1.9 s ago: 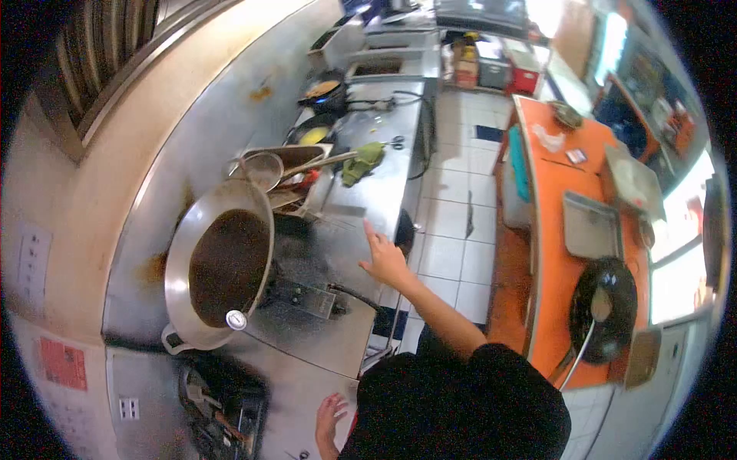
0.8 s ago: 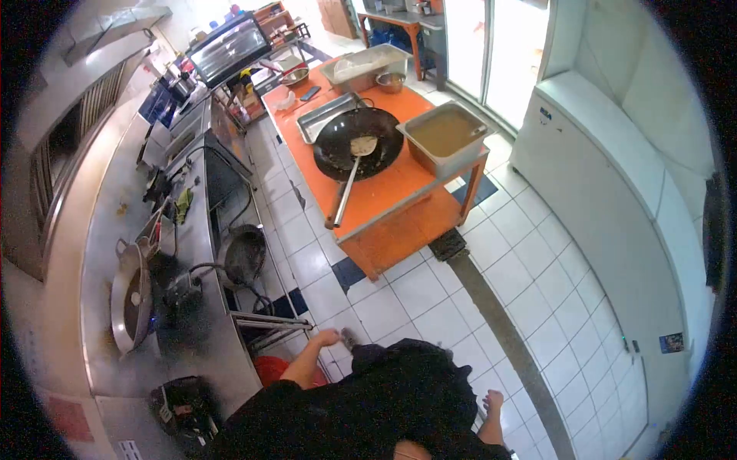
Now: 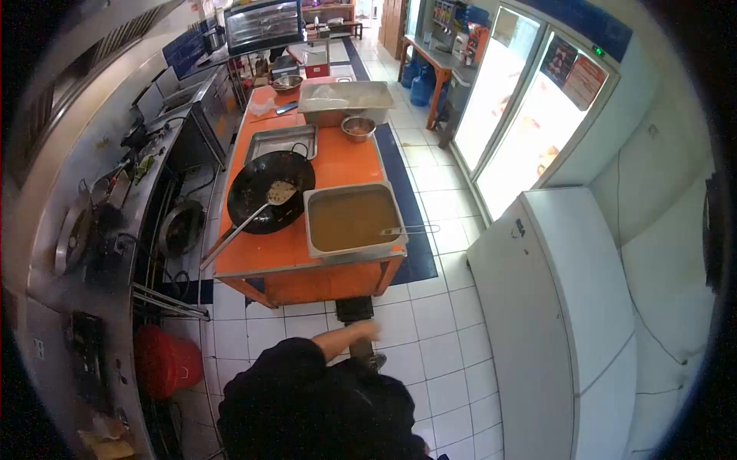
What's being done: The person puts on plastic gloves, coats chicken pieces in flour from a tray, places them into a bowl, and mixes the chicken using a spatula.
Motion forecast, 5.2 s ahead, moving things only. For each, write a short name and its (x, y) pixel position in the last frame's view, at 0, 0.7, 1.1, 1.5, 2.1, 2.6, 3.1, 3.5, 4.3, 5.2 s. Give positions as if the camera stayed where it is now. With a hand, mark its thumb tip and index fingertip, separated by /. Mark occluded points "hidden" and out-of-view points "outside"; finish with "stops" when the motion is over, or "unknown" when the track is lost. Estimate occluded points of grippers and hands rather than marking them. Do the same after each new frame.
left hand: (379, 342)/(374, 336) (511, 201)/(504, 195) (412, 117)/(413, 120) (391, 87)/(383, 88) (368, 85)/(367, 87) (376, 73)/(373, 74) (372, 75)/(370, 77) (376, 75)/(374, 74) (384, 67)/(384, 68) (392, 68)/(391, 70)
right hand: (416, 433)/(414, 433) (518, 305)/(517, 307) (491, 188)/(490, 191) (454, 118)/(452, 120) (390, 65)/(386, 64) (365, 73)/(362, 77) (367, 74)/(360, 76) (363, 68)/(361, 74) (367, 69)/(361, 80) (363, 75)/(358, 78)

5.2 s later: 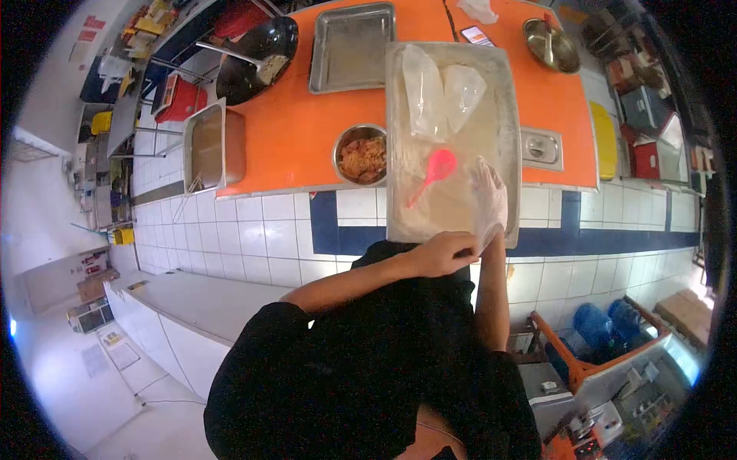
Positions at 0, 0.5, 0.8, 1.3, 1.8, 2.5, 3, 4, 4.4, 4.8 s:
left hand: (476, 262)/(473, 255) (416, 185)/(409, 168) (437, 199)/(431, 181) (470, 231)/(472, 219) (477, 255)/(479, 246) (461, 229)/(460, 216) (408, 189)/(408, 177) (503, 369)/(515, 358) (457, 278)/(455, 263) (534, 253)/(535, 242)
right hand: (479, 171)/(484, 158) (482, 185)/(481, 179) (492, 185)/(486, 181) (557, 256)/(543, 232) (543, 297)/(534, 270) (539, 200)/(506, 160) (477, 178)/(471, 164) outside (488, 453)/(497, 445) (595, 403)/(603, 397)

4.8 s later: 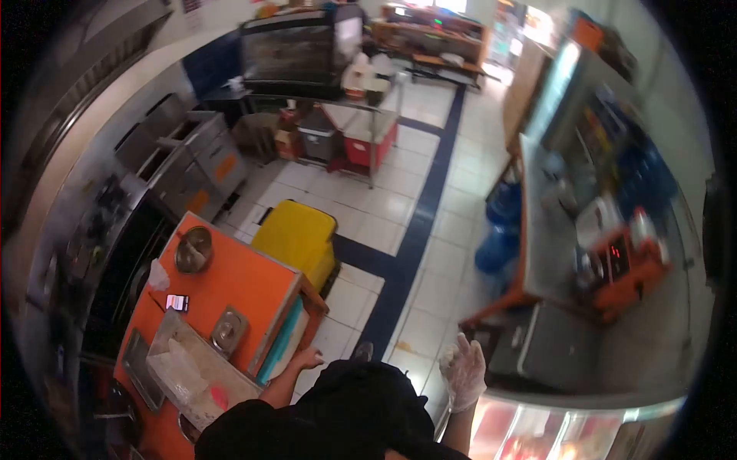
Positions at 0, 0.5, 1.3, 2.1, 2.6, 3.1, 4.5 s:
clear plastic glove: hidden hidden (290, 10) (290, 10) (285, 9) outside (359, 97)
left hand: (324, 363)/(320, 356) (369, 243)/(368, 239) (295, 121)/(287, 123) (281, 13)/(285, 8) (277, 7)/(277, 8) outside (361, 94)/(361, 100)
right hand: (481, 352)/(472, 343) (494, 256)/(485, 240) (382, 67)/(377, 68) (384, 58)/(378, 53) (344, 51)/(343, 47) (302, 67)/(310, 63) (357, 93)/(360, 101)

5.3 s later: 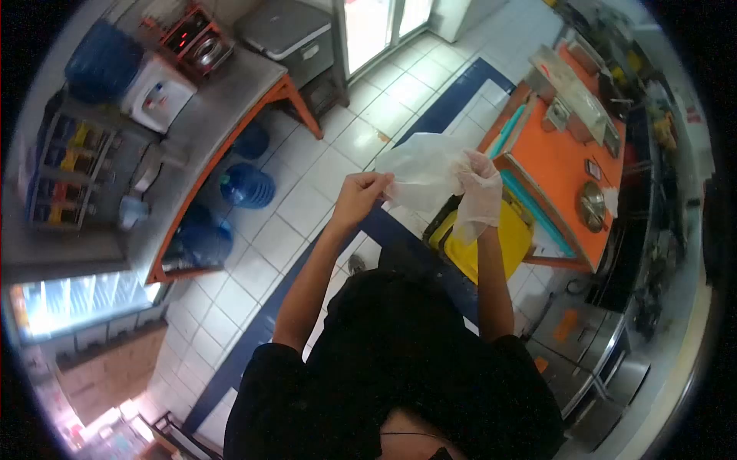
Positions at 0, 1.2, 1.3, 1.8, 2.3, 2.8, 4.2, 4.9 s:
clear plastic glove: (424, 172) (479, 23) (478, 16) outside outside outside (580, 18) (586, 41)
left hand: (392, 180)/(393, 186) (476, 26)/(478, 30) (472, 18)/(473, 20) outside outside outside/(548, 4) (583, 20)/(584, 26) (582, 39)/(587, 44)
right hand: (465, 161)/(466, 151) (490, 29)/(494, 36) (485, 19)/(491, 26) outside/(501, 2) outside/(538, 0) outside (577, 12)/(576, 15) (585, 42)/(581, 41)

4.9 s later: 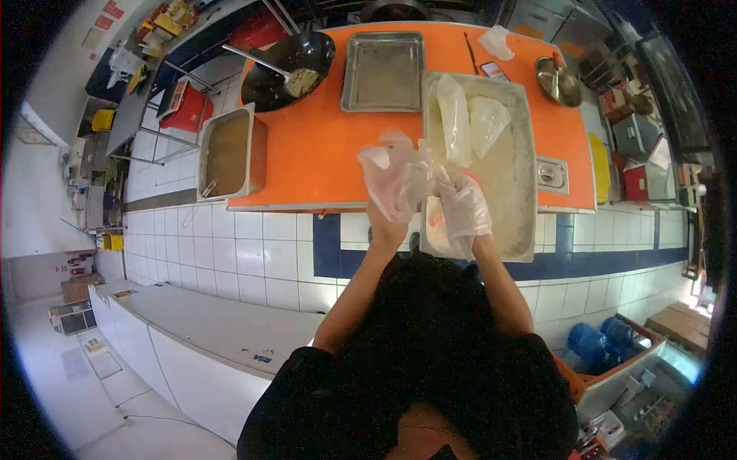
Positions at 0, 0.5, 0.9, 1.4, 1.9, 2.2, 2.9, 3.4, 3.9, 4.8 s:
small steel bowl: (395, 175) (395, 175) (395, 175) (395, 175) (395, 175) (395, 175) (380, 169) (382, 184) (447, 145) (441, 156)
pink plastic spatula: (470, 178) (470, 178) (470, 178) (470, 178) (468, 191) (473, 185) (488, 167) stops
raw chicken pieces: (397, 177) (397, 177) (397, 177) (397, 177) (397, 177) (397, 177) (379, 169) (412, 230) (474, 200) (457, 218)
clear plastic glove: (396, 175) (421, 162) (381, 173) (341, 167) hidden hidden hidden hidden hidden hidden
left hand: (411, 191)/(396, 170) (410, 160)/(431, 151) (364, 171)/(384, 164) (317, 151)/(336, 134) (277, 149)/(290, 146) (334, 165)/(335, 159) (362, 179)/(368, 176) (329, 199)/(346, 182) (421, 162)/(409, 134) (418, 177)/(402, 152)
right hand: (439, 183)/(439, 195) (432, 187)/(433, 184) (393, 209)/(394, 208) (349, 209)/(347, 209) (461, 203)/(464, 209) (453, 157)/(459, 159) (371, 170)/(381, 158) (406, 210)/(424, 172) (469, 219)/(478, 196) (472, 199)/(472, 198)

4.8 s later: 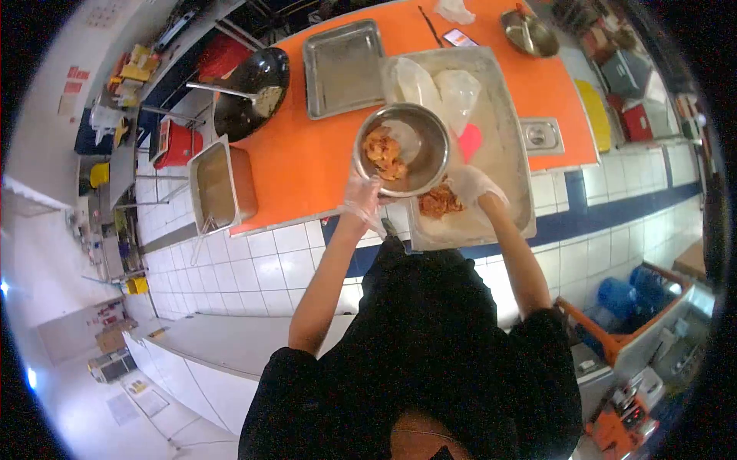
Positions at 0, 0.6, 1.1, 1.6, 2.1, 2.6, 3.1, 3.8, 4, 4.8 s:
small steel bowl: (402, 149) (434, 173) (431, 156) (367, 145) (330, 170) stops
raw chicken pieces: (439, 201) (439, 201) (439, 201) (433, 193) (443, 203) (443, 203) (445, 218) (444, 210) (437, 217) (451, 218)
left hand: (383, 178)/(364, 154) (402, 184)/(403, 151) (397, 174)/(393, 138) (352, 162)/(330, 135) (332, 191)/(333, 182) (300, 240)/(306, 232) (313, 261)/(317, 251) (310, 271)/(312, 259) (318, 272)/(319, 261) (305, 266)/(314, 257)
right hand: (457, 182)/(458, 180) (420, 195)/(421, 195) (456, 200)/(459, 202) (433, 209)/(432, 206) (462, 149)/(467, 143) (431, 129)/(432, 120) (430, 199)/(421, 192) (436, 167)/(432, 159) (433, 201)/(429, 192) (460, 189)/(457, 186)

